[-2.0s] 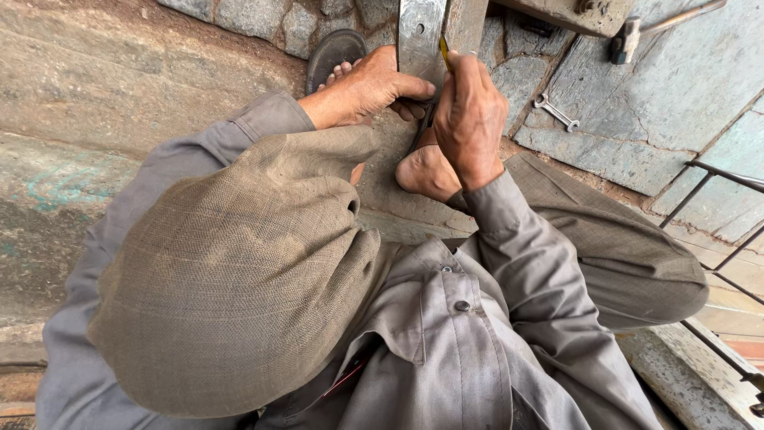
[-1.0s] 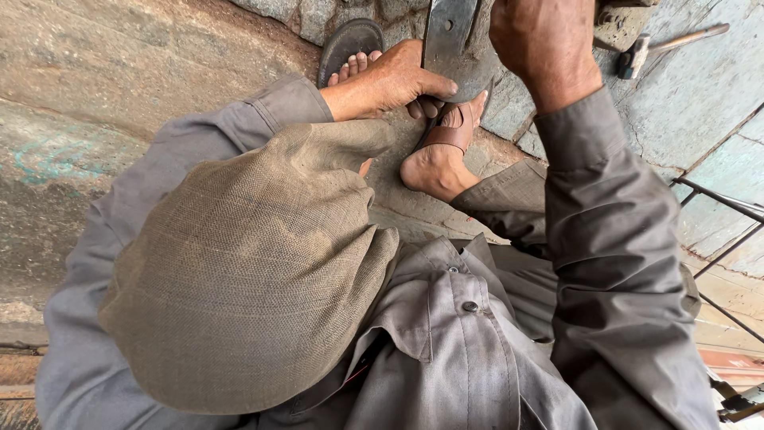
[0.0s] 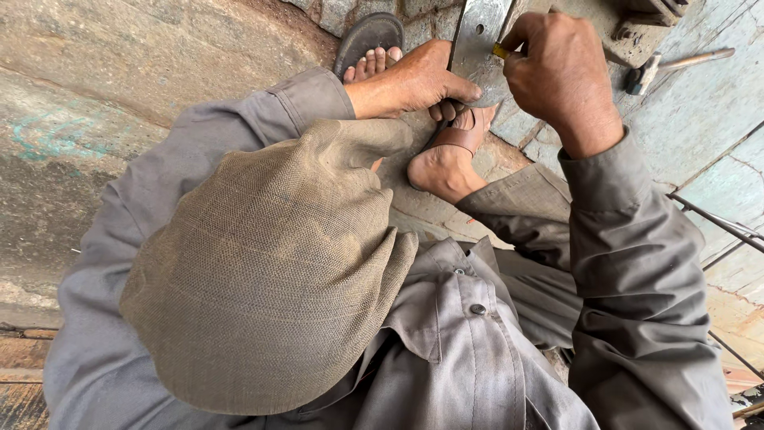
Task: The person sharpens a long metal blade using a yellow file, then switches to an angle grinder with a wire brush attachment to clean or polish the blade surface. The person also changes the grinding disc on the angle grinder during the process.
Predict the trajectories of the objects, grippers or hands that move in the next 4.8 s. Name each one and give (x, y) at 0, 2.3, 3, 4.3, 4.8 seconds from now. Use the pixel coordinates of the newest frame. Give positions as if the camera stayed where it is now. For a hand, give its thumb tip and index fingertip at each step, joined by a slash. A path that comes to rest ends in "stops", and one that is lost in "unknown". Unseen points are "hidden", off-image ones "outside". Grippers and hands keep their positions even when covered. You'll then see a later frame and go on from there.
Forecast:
long metal blade with bent rusty bar: (483, 42) outside (687, 51) outside (763, 50)
small flat yellow file: (501, 51) (602, 135) stops
left hand: (470, 90)/(452, 108) (457, 46)/outside (509, 38)/outside outside (533, 65)/(546, 45)
right hand: (529, 49)/(514, 43) outside outside outside outside

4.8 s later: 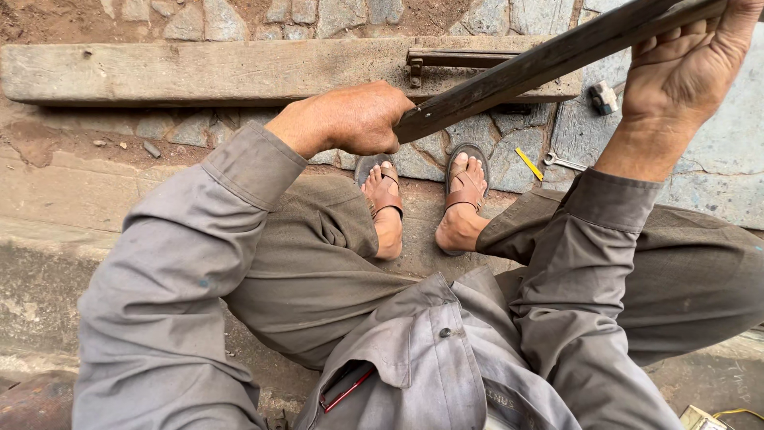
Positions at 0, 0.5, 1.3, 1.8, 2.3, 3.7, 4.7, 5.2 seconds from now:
long metal blade with bent rusty bar: (567, 54) (588, 60) (585, 80) (630, 100) (604, 121) (693, 213) (659, 231) (639, 226)
left hand: (386, 142)/(400, 128) (395, 162)/(409, 145) (431, 176)/(436, 166) (509, 153)/(508, 145) (535, 145)/(522, 142) (595, 267)/(582, 255) (619, 264)/(598, 257) (610, 258)/(609, 247)
right hand: (760, 7)/outside outside (666, 73)/(619, 49) (694, 94)/(636, 75) (683, 108)/(616, 97) (716, 196)/(667, 207) (703, 205)/(641, 203) (723, 214)/(638, 213)

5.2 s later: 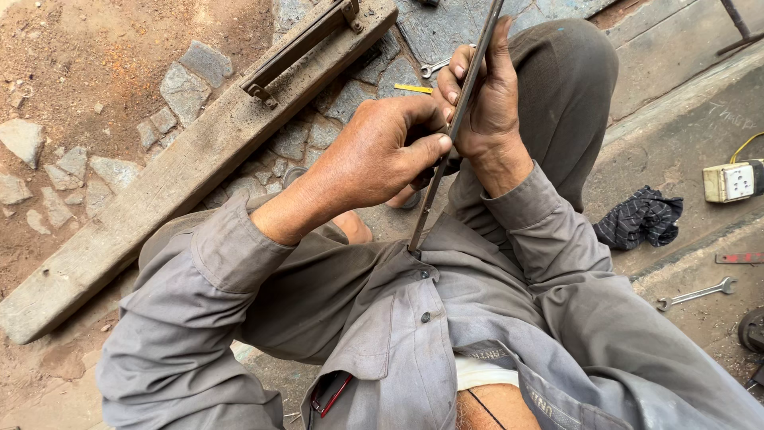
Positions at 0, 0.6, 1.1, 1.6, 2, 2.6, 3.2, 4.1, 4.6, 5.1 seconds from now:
long metal blade with bent rusty bar: (466, 93) (502, 91) (515, 76) (538, 89) (542, 93) (539, 102) (543, 79) (495, 154) (565, 93) (551, 122)
left hand: (450, 141)/(449, 132) (477, 146)/(461, 149) (491, 164)/(468, 158) (504, 177)/(484, 169) (503, 187)/(488, 166) (497, 199)/(480, 177) (531, 165)/(513, 126) (585, 85)/(561, 87) (563, 165)/(593, 130) (560, 186)/(591, 162)
right hand: (522, 24)/(471, 78) (512, 77)/(476, 74) (486, 89)/(483, 80) (497, 90)/(489, 85) (507, 94)/(496, 92) (520, 93)/(505, 96) (498, 101)/(481, 107) (507, 106)/(481, 108) (530, 115)/(497, 115) (534, 121)/(495, 120)

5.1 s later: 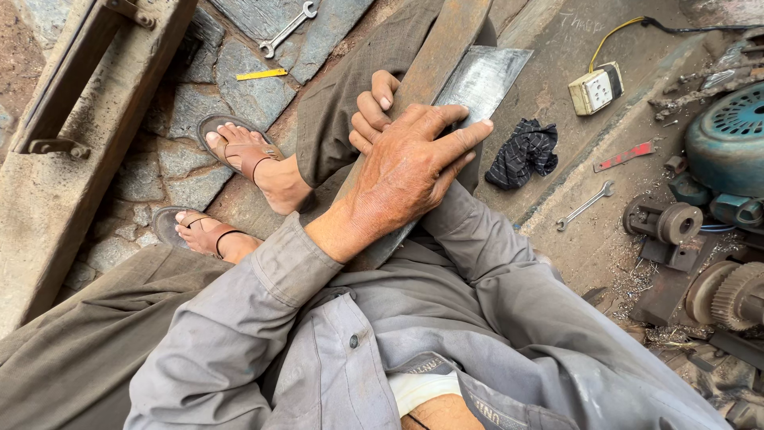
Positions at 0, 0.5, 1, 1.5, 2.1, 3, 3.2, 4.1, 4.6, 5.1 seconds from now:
long metal blade with bent rusty bar: (442, 90) (446, 94) (446, 86) (443, 74) (428, 117) (419, 112) (419, 104) (423, 83) (390, 98) (365, 106)
left hand: (468, 158)/(489, 128) (470, 163)/(490, 126) (483, 157)/(501, 108) (489, 151)/(509, 85) (451, 200)/(463, 172) (446, 195)/(454, 169) (451, 167)/(444, 114) (461, 57)/(448, 58) (394, 12)/(385, 25) (290, 44)/outside
right hand: (426, 91)/(387, 98) (427, 97)/(387, 102) (436, 99)/(383, 107) (431, 102)/(387, 110) (434, 104)/(391, 117) (424, 98)/(388, 115) (402, 102)/(369, 115) (425, 72)/(386, 89) (402, 57)/(357, 78) (388, 59)/(352, 95)

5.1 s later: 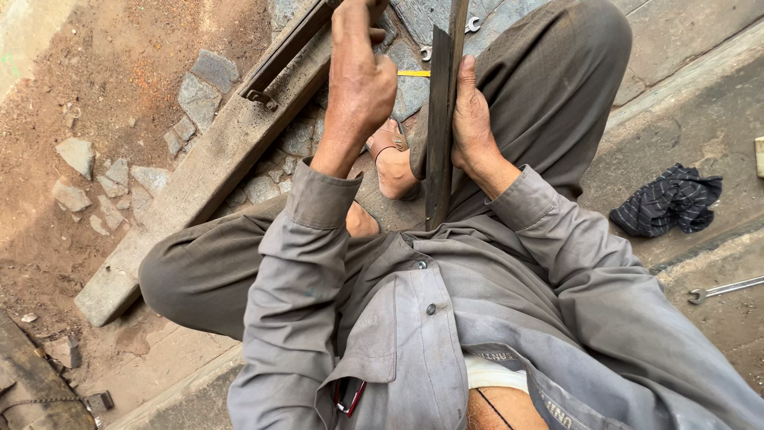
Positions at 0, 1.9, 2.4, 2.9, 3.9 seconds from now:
long metal blade with bent rusty bar: (443, 102) (284, 106) outside outside outside
small flat yellow file: (413, 73) (413, 73) (413, 73) (413, 73) outside
left hand: (372, 41)/outside (301, 147)/(292, 121) (282, 121)/(276, 93) (303, 130)/(304, 121) (293, 155)/(293, 139)

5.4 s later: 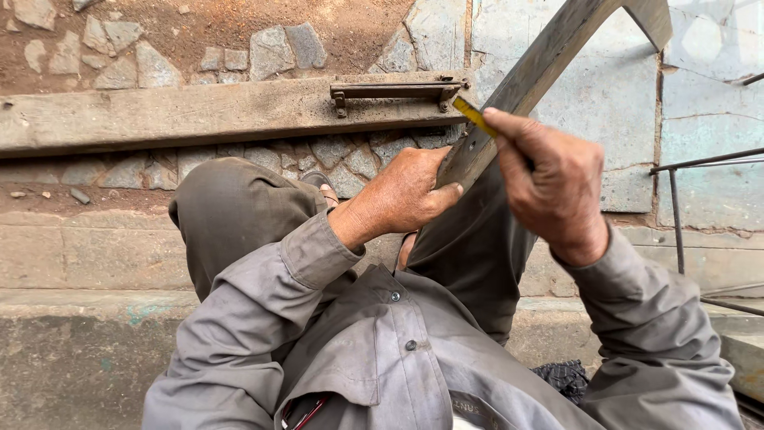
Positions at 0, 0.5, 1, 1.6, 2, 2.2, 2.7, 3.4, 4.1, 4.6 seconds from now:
long metal blade with bent rusty bar: (537, 66) (538, 56) (538, 55) (535, 69) (533, 72) (531, 73) (533, 78) (536, 81) (534, 95) (541, 109)
small flat yellow file: (476, 117) (490, 88) (488, 83) (446, 139) (436, 146) (466, 103) (465, 107) (447, 162) (583, 23) (553, 74)
right hand: (510, 119)/(503, 102) (504, 128)/(493, 117) (510, 118)/(500, 107) (500, 143)/(493, 134) (488, 147)/(481, 139) (501, 134)/(492, 127) (497, 135)/(489, 128) (513, 170)/(503, 160) (593, 67)/(582, 71) (586, 90)/(576, 81)

